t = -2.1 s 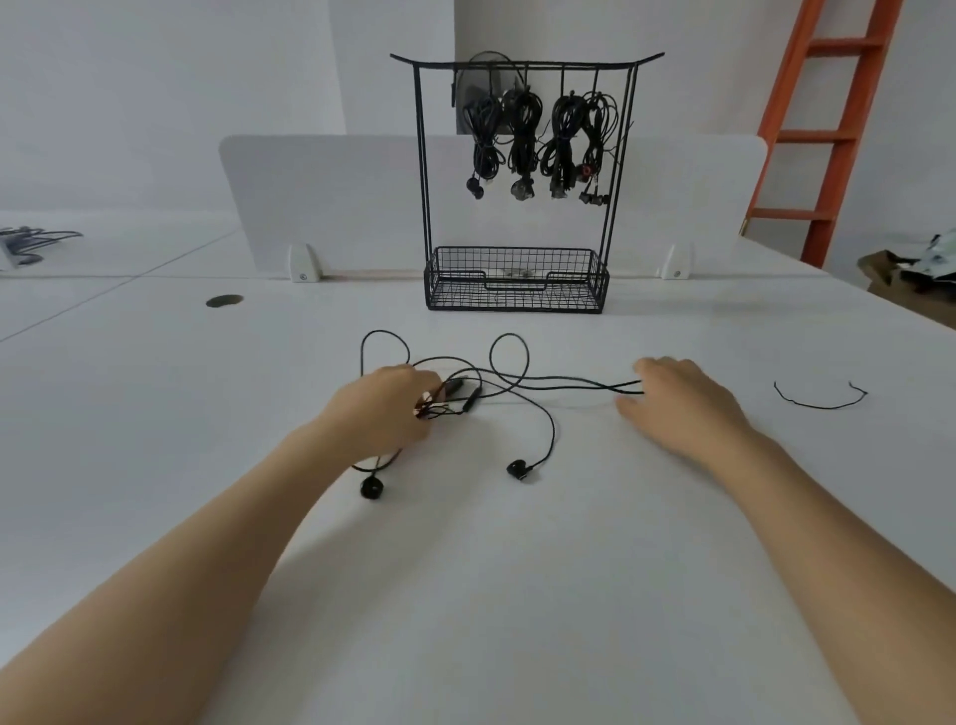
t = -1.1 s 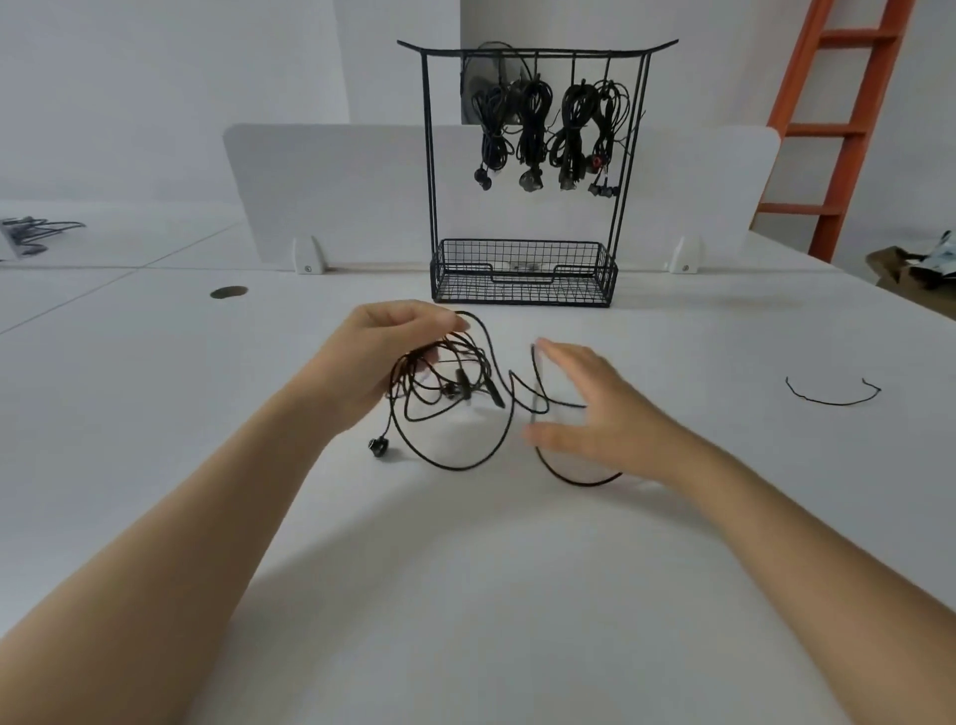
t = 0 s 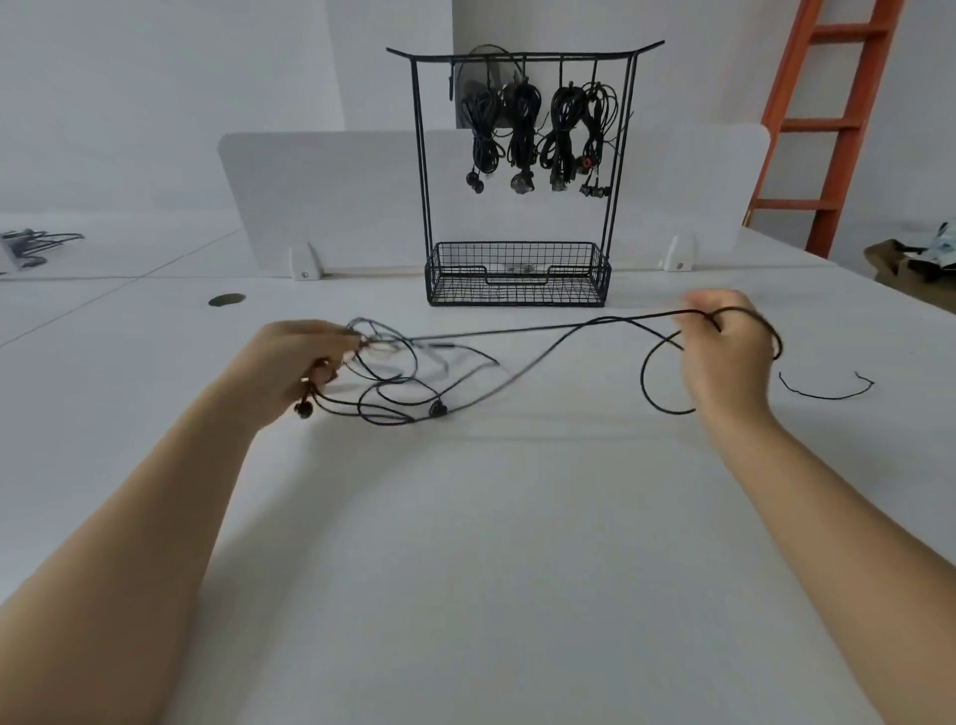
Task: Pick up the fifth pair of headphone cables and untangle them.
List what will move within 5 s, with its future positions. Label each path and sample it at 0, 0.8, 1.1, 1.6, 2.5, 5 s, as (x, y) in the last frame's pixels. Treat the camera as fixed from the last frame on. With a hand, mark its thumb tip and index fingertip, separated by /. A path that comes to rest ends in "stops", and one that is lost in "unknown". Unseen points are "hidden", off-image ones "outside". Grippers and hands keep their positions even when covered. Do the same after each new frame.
black wired USB earphones: (418, 366) (371, 361) (397, 368) (444, 379) (449, 348) (580, 355)
left hand: (353, 341)/(357, 348) (171, 323)/(175, 341) (291, 240)/(282, 278) (397, 317)/(436, 298) (183, 335)/(213, 332) (157, 329)/(179, 343)
right hand: (692, 313)/(682, 297) (753, 305)/(745, 303) (580, 420)/(603, 425) (440, 415)/(464, 354) (727, 259)/(679, 295) (699, 214)/(692, 220)

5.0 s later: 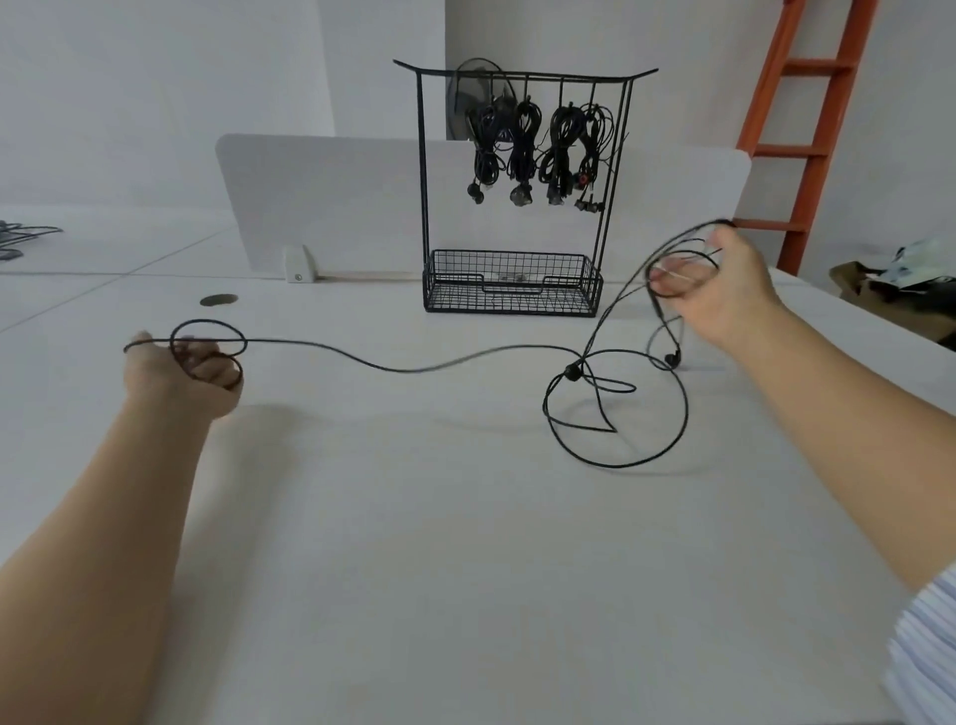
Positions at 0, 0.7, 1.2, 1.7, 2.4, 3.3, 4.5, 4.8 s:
black wired USB earphones: (580, 363) (554, 407) (617, 322) (665, 348) (589, 371) (601, 360) (553, 364) (592, 360)
left hand: (157, 328)/(182, 342) (226, 280)/(305, 283) (150, 361)/(177, 330) (168, 287)/(201, 306) (400, 369)/(389, 333) (327, 296)/(340, 335) (461, 348)/(487, 327) (428, 405)/(492, 401)
right hand: (692, 233)/(686, 238) (544, 354)/(507, 304) (689, 215)/(677, 196) (705, 25)/(662, 94) (410, 428)/(413, 426) (669, 347)/(667, 314) (600, 335)/(600, 338) (680, 331)/(686, 327)

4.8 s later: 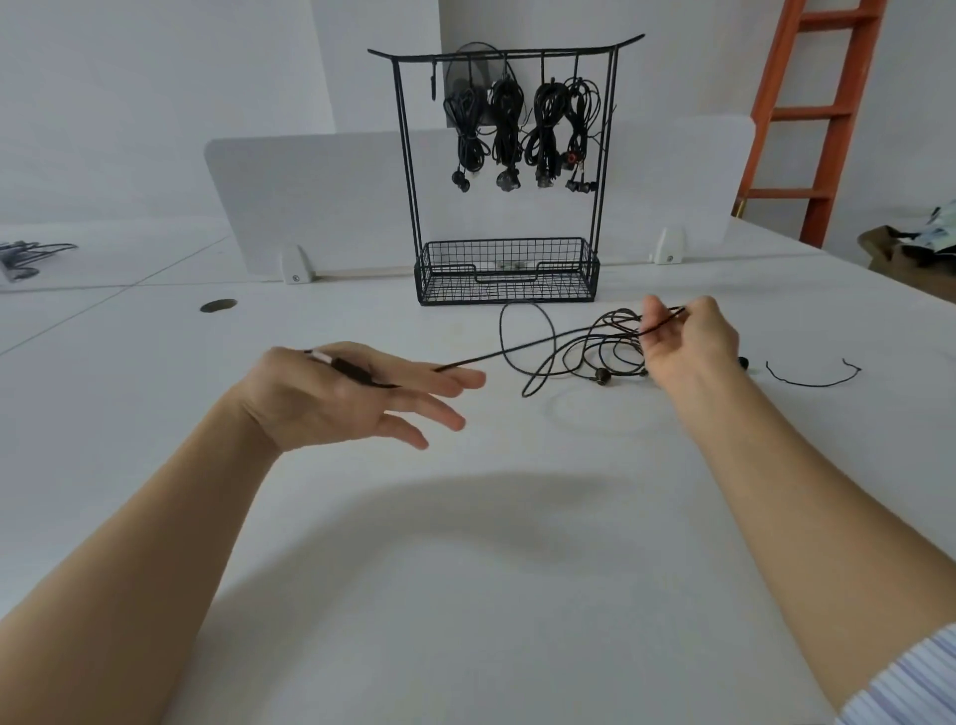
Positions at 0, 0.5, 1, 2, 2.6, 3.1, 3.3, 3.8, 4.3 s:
black wired USB earphones: (575, 347) (569, 360) (542, 373) (588, 365) (589, 363) (587, 363) (587, 364) (600, 362) (600, 364)
left hand: (395, 402)/(468, 395) (415, 366)/(375, 346) (314, 319)/(360, 309) (274, 329)/(284, 339) (324, 303)/(330, 304) (305, 296)/(266, 340) (340, 309)/(292, 344) (467, 405)/(421, 431) (447, 356)/(393, 389)
right hand: (673, 311)/(679, 307) (640, 272)/(646, 283) (561, 295)/(566, 309) (482, 439)/(503, 449) (480, 426)/(506, 438) (481, 442)/(510, 451) (484, 447)/(508, 452) (466, 373)/(471, 393) (472, 340)/(473, 360)

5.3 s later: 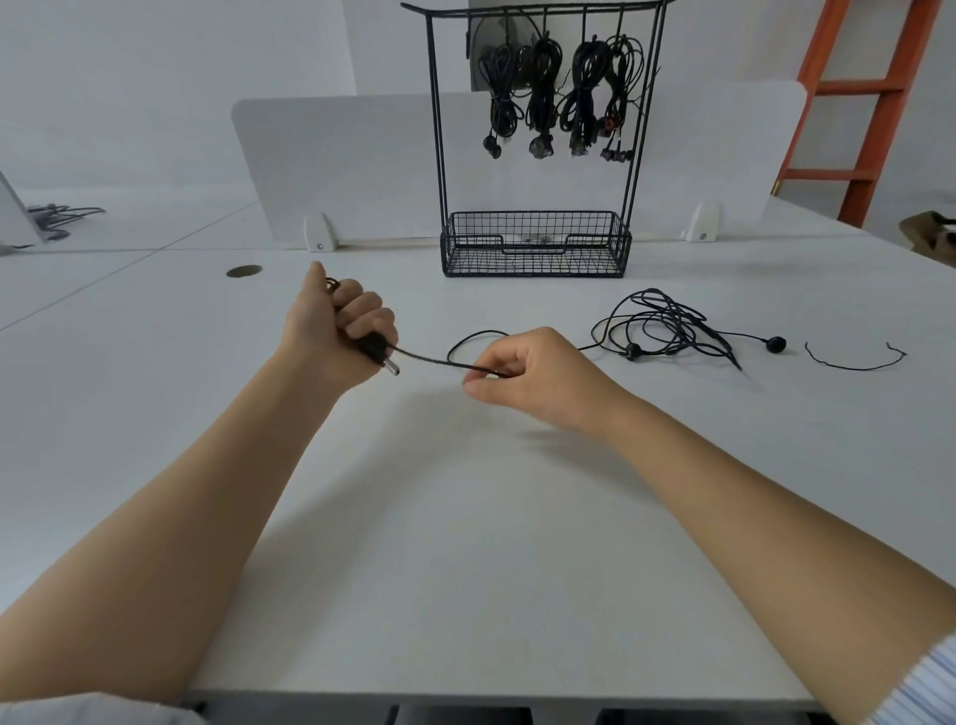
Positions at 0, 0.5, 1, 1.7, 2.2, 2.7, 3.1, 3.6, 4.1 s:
left hand: (322, 262)/(332, 310) (468, 300)/(414, 335) (489, 402)/(421, 398) (406, 252)/(459, 289) (383, 255)/(369, 311) (473, 307)/(414, 354) (505, 413)/(415, 408) (411, 250)/(464, 293) (371, 262)/(380, 314)
right hand: (464, 386)/(463, 391) (495, 340)/(486, 325) (483, 355)/(475, 338) (477, 337)/(467, 346) (455, 370)/(461, 380) (492, 340)/(489, 343) (489, 346)/(485, 350) (499, 306)/(504, 321) (456, 359)/(459, 368)

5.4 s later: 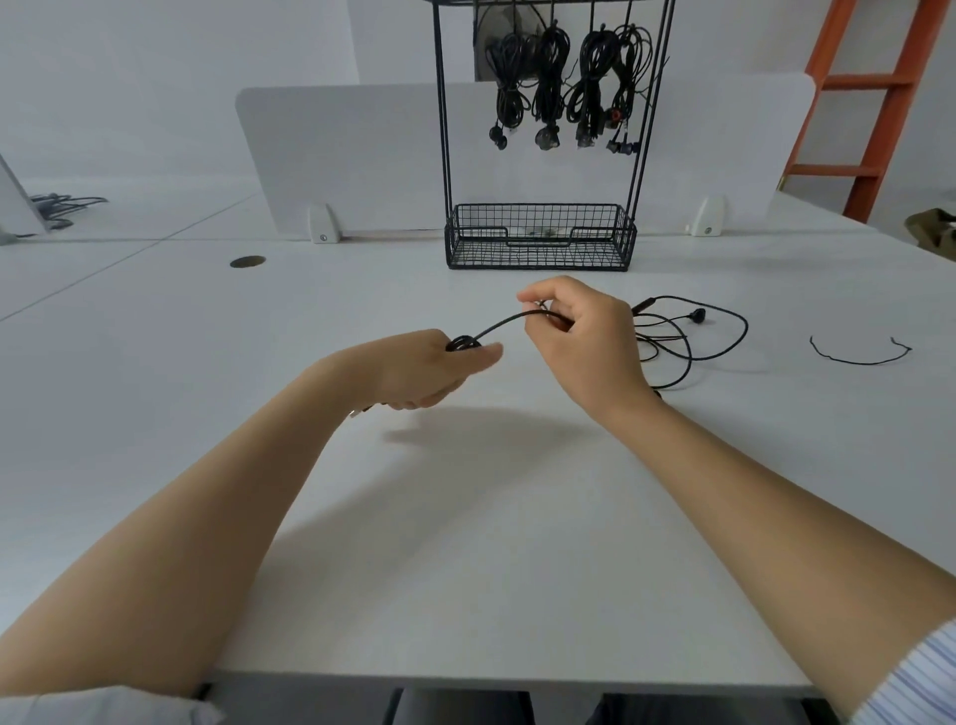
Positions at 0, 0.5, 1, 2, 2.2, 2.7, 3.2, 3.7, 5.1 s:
black wired USB earphones: (515, 318) (447, 331) (417, 320) (486, 318) (483, 336) (565, 373) (455, 288) (385, 301) (447, 322)
left hand: (501, 356)/(433, 378) (476, 285)/(506, 359) (397, 241)/(412, 298) (301, 215)/(283, 274) (364, 236)/(336, 288) (416, 400)/(368, 382) (438, 291)/(390, 320) (396, 255)/(415, 272) (484, 316)/(433, 360)
right hand: (528, 310)/(512, 301) (536, 301)/(522, 295) (501, 327)/(501, 339) (497, 314)/(498, 326) (506, 323)/(490, 322) (688, 259)/(665, 262) (544, 263)/(547, 223) (473, 339)/(505, 369) (547, 301)/(539, 293)

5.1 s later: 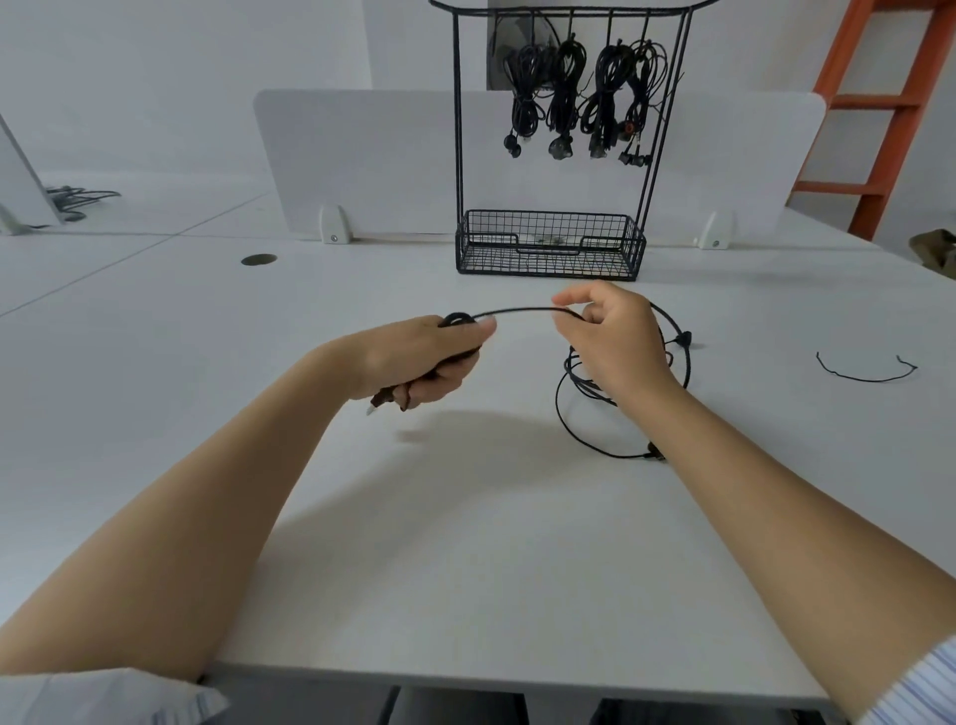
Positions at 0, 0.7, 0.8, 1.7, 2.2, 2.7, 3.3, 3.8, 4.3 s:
black wired USB earphones: (460, 326) (400, 307) (392, 308) (436, 359) (363, 316) (335, 290) (348, 300) (440, 337) (440, 355)
left hand: (497, 320)/(446, 363) (366, 219)/(406, 283) (344, 218)/(376, 284) (484, 409)/(392, 401) (431, 298)/(383, 329) (339, 240)/(347, 248) (350, 254)/(340, 274) (500, 365)/(434, 392) (506, 303)/(451, 370)
right hand: (558, 308)/(550, 300) (499, 354)/(486, 354) (513, 344)/(505, 351) (597, 325)/(562, 310) (517, 325)/(535, 359) (584, 332)/(600, 362) (561, 350)/(599, 364) (541, 310)/(575, 353) (536, 291)/(567, 338)

